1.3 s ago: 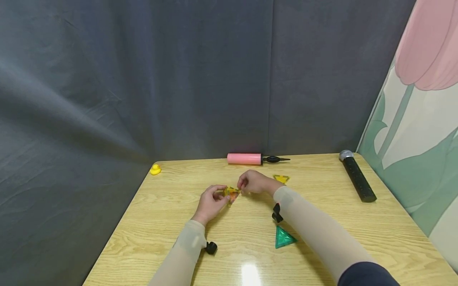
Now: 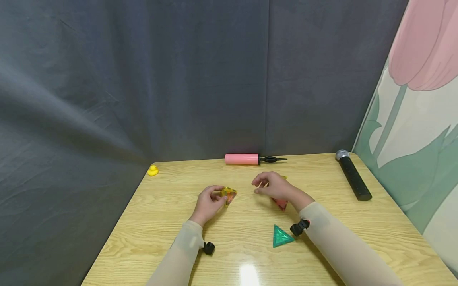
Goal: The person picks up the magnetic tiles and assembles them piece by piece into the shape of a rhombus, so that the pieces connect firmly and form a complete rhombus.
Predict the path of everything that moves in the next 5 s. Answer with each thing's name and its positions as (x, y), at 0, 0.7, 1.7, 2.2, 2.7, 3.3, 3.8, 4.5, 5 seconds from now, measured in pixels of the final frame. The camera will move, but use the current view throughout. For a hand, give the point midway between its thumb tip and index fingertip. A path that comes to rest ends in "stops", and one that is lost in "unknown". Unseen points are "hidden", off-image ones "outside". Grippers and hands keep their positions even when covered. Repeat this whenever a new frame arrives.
yellow and red magnetic tile assembly: (228, 195) (227, 195) (224, 196) (221, 196) stops
left hand: (231, 193) (230, 193) (225, 195) (223, 195) (221, 195) stops
right hand: (259, 189) (273, 188) (283, 191) (284, 194) (286, 199) (287, 201) (287, 201) (290, 198) (292, 193)

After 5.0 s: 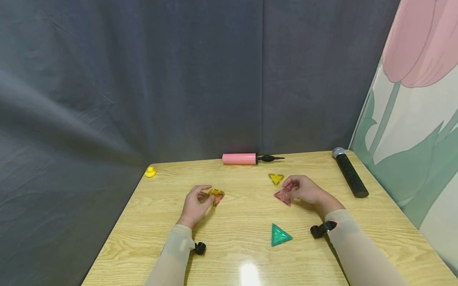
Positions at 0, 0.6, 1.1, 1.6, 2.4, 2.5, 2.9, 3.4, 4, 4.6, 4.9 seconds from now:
red triangular magnetic tile: (283, 196) (287, 192) (292, 188) (296, 183) stops
left hand: (218, 191) (219, 188) (226, 188) (241, 195) (267, 218) (269, 220) (275, 226) (279, 230) (282, 236) stops
right hand: (290, 192) (295, 188) (299, 183) (304, 178) (309, 176) (309, 177) (308, 178) stops

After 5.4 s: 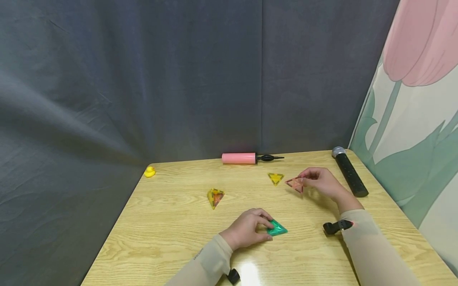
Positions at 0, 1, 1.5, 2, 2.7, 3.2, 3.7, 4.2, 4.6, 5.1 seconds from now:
red triangular magnetic tile: (296, 184) (291, 188) (287, 188) (282, 189) (276, 192) (273, 194) (270, 196) (267, 200) stops
green triangular magnetic tile: (276, 229) (269, 219) (266, 216) (264, 213) stops
left hand: (279, 233) (271, 222) (268, 220) (266, 219) stops
right hand: (305, 179) (300, 183) (296, 184) (292, 185) (286, 187) (282, 189) (278, 192) (275, 196) (273, 198) (272, 202)

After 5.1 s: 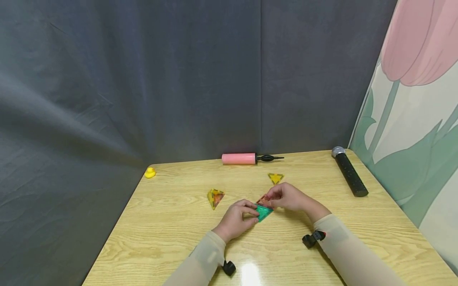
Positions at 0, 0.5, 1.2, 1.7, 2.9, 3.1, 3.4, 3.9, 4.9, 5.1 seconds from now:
right hand: (272, 202) (274, 207) (271, 207) (271, 207) (272, 207) (273, 206) (275, 201) (283, 191) (285, 177) (284, 176)

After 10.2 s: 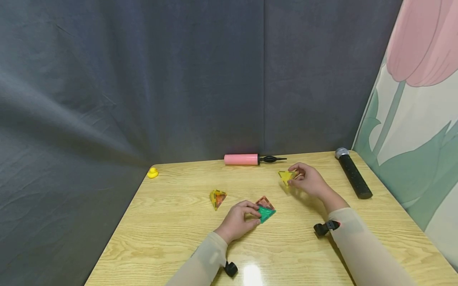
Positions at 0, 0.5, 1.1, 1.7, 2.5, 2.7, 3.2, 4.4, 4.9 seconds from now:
yellow triangular magnetic tile: (286, 177) (286, 175) (283, 173) (277, 180) (270, 191) (269, 194) (267, 200) (270, 205) (270, 206)
right hand: (294, 177) (294, 176) (292, 173) (286, 177) (279, 188) (277, 191) (276, 196) (278, 200) (276, 202)

